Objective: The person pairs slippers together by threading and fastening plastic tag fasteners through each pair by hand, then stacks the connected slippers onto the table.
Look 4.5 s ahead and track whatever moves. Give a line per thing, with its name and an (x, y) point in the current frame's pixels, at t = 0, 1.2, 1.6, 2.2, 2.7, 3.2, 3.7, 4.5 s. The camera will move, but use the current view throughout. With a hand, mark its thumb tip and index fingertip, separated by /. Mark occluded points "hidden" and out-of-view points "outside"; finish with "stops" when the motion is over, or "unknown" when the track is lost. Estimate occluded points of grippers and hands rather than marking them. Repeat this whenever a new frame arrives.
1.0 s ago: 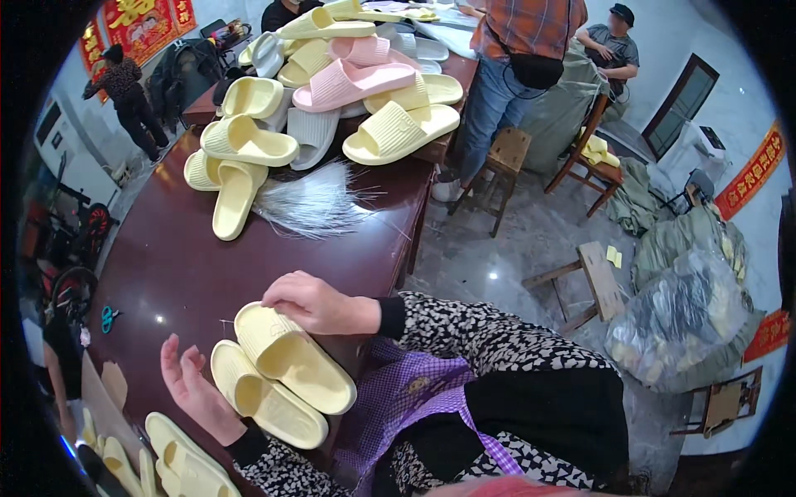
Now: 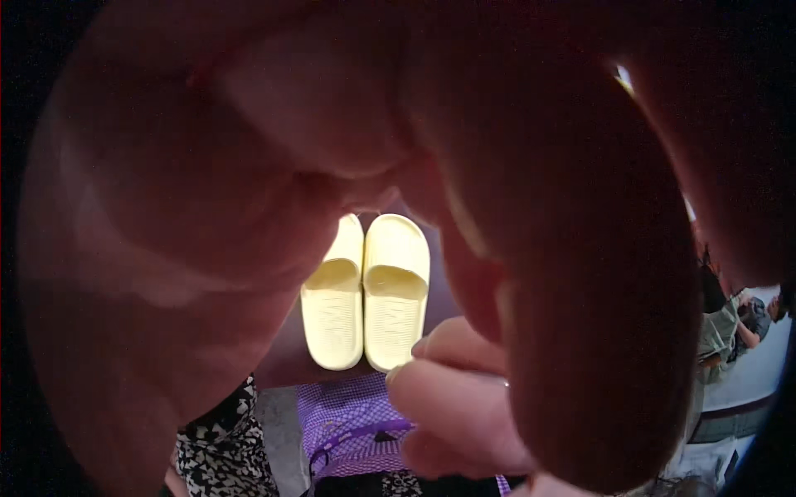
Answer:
pair of pale yellow slippers: (366, 292) (366, 292) (366, 292) (359, 291) (359, 273) (373, 260) (387, 263) (608, 110)
right hand: (471, 426)/(445, 422) (663, 466)/(662, 472) (529, 352)/(532, 336) (357, 308)/(351, 289) (351, 277)/(351, 252) (371, 265)/(384, 255) (381, 253)/(390, 250) (623, 105)/(620, 105)

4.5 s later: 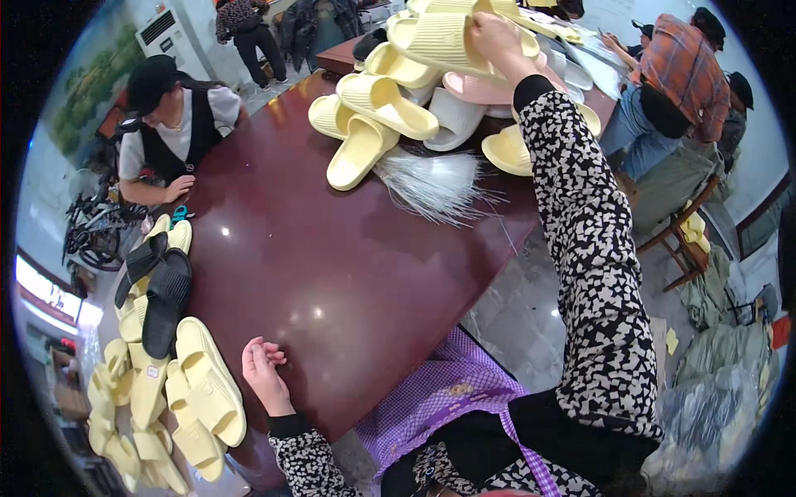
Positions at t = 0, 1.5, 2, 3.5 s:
pair of pale yellow slippers: (458, 40) (465, 71) (485, 73) (485, 73)
right hand: (473, 23)/(473, 25) (489, 79)/(485, 66) (491, 103)/(481, 68) (508, 92)/(507, 55)

